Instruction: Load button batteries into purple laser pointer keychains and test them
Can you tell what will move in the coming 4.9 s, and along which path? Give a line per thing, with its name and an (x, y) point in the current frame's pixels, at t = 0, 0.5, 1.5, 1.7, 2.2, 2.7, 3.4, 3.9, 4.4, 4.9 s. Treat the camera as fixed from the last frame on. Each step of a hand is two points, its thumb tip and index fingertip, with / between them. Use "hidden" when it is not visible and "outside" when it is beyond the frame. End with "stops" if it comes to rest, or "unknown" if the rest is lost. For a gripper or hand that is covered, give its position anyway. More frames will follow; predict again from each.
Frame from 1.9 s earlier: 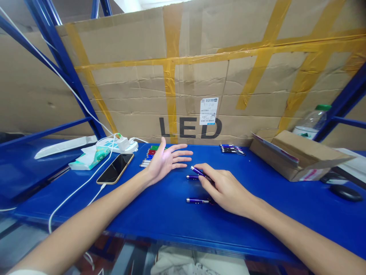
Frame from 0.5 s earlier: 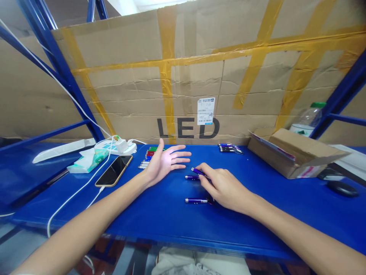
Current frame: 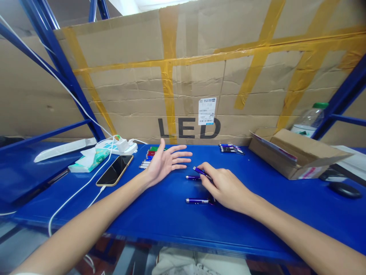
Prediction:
purple laser pointer keychain: (203, 173) (203, 174) (196, 192) (196, 193) (198, 191) stops
purple laser pointer keychain: (195, 178) (195, 178) (195, 178) (195, 178) (195, 178) (197, 181) (202, 172) (205, 168) (204, 171) (204, 171)
left hand: (165, 136)/(188, 147) (165, 136)/(188, 147) (165, 137)/(188, 147) (166, 136)/(188, 147) (165, 136)/(188, 147) (164, 137)/(188, 147) (175, 142)/(190, 150) (176, 144)/(190, 153) (173, 141)/(189, 149) (170, 140)/(188, 148)
right hand: (201, 175)/(197, 174) (201, 176)/(197, 175) (194, 195)/(189, 188) (194, 198)/(192, 196) (194, 186)/(194, 189) (200, 182)/(196, 182) (200, 174)/(200, 178) (202, 169)/(202, 174) (201, 172)/(200, 177) (201, 173)/(199, 177)

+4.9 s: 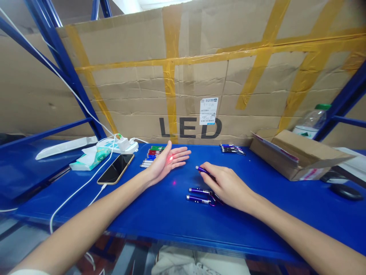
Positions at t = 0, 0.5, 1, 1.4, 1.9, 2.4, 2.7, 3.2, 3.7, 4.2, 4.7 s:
right hand: (202, 173)/(200, 177) (203, 173)/(204, 178) (200, 179)/(204, 185) (200, 179)/(203, 184) (204, 173)/(205, 176) (205, 173)/(206, 177) (203, 173)/(204, 177) (205, 169)/(205, 173) (203, 174)/(205, 179) (204, 172)/(201, 173) (205, 171)/(202, 173)

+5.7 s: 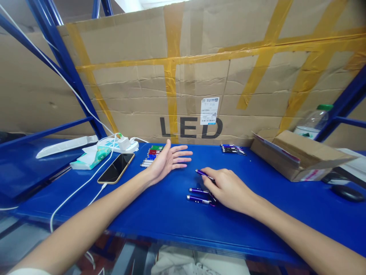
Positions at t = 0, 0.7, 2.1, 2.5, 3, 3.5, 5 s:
purple laser pointer keychain: (205, 175) (208, 170) (204, 172) (205, 167) stops
right hand: (203, 175)/(201, 181) (206, 171)/(202, 171) (202, 174)/(199, 173) (204, 169)/(203, 168) (203, 171)/(202, 170) (202, 171)/(200, 172) (204, 170)/(203, 170)

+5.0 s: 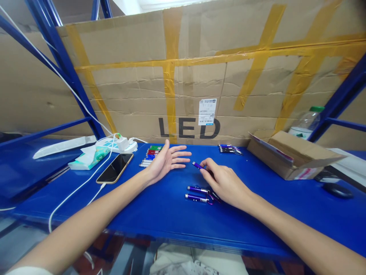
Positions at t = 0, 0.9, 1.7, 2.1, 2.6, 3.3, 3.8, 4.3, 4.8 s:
purple laser pointer keychain: (198, 189) (198, 189) (198, 189) (198, 189) (198, 189) (192, 186) (154, 181) (142, 173) (144, 171)
purple laser pointer keychain: (201, 168) (201, 169) (201, 171) (201, 174) (197, 181) (194, 183) (156, 179) (144, 171) (145, 169)
purple laser pointer keychain: (197, 199) (197, 199) (197, 199) (197, 199) (197, 199) (192, 189) (154, 183) (142, 175) (143, 173)
left hand: (170, 138)/(188, 147) (170, 137)/(188, 147) (172, 138)/(189, 148) (176, 140)/(190, 150) (191, 161)/(194, 167) (195, 196)/(199, 187) (151, 183)/(154, 181) (144, 174)/(148, 170) (147, 171)/(148, 171)
right hand: (202, 169)/(201, 169) (201, 169)/(201, 173) (200, 172)/(201, 175) (201, 174)/(199, 177) (199, 178)/(198, 180) (210, 170)/(207, 170) stops

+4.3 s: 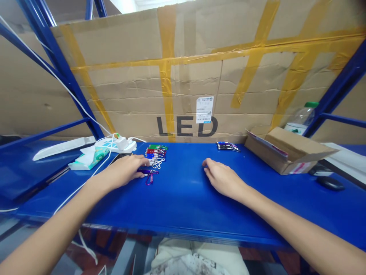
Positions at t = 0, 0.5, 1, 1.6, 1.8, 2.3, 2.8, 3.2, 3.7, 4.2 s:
bunch of black laser pointer keychains: (227, 147) (227, 147) (227, 147) (227, 147) (227, 147) (225, 147) (226, 148) (223, 153) (197, 174) (198, 174)
left hand: (143, 172)/(148, 169) (147, 170)/(147, 170) (143, 171)/(143, 167) (140, 170)/(142, 164) (144, 166)/(146, 159) (185, 168)/(186, 165) (186, 169)/(186, 166) (186, 171)/(187, 167) (190, 179)/(189, 171) (188, 176)/(189, 172)
right hand: (206, 169)/(204, 169) (205, 169)/(204, 169) (206, 168)/(205, 167) (208, 165)/(207, 165) (211, 161)/(209, 161) (228, 151)/(226, 142) (228, 151)/(223, 146) (224, 154)/(221, 152) (196, 178)/(193, 171) (199, 179)/(200, 174)

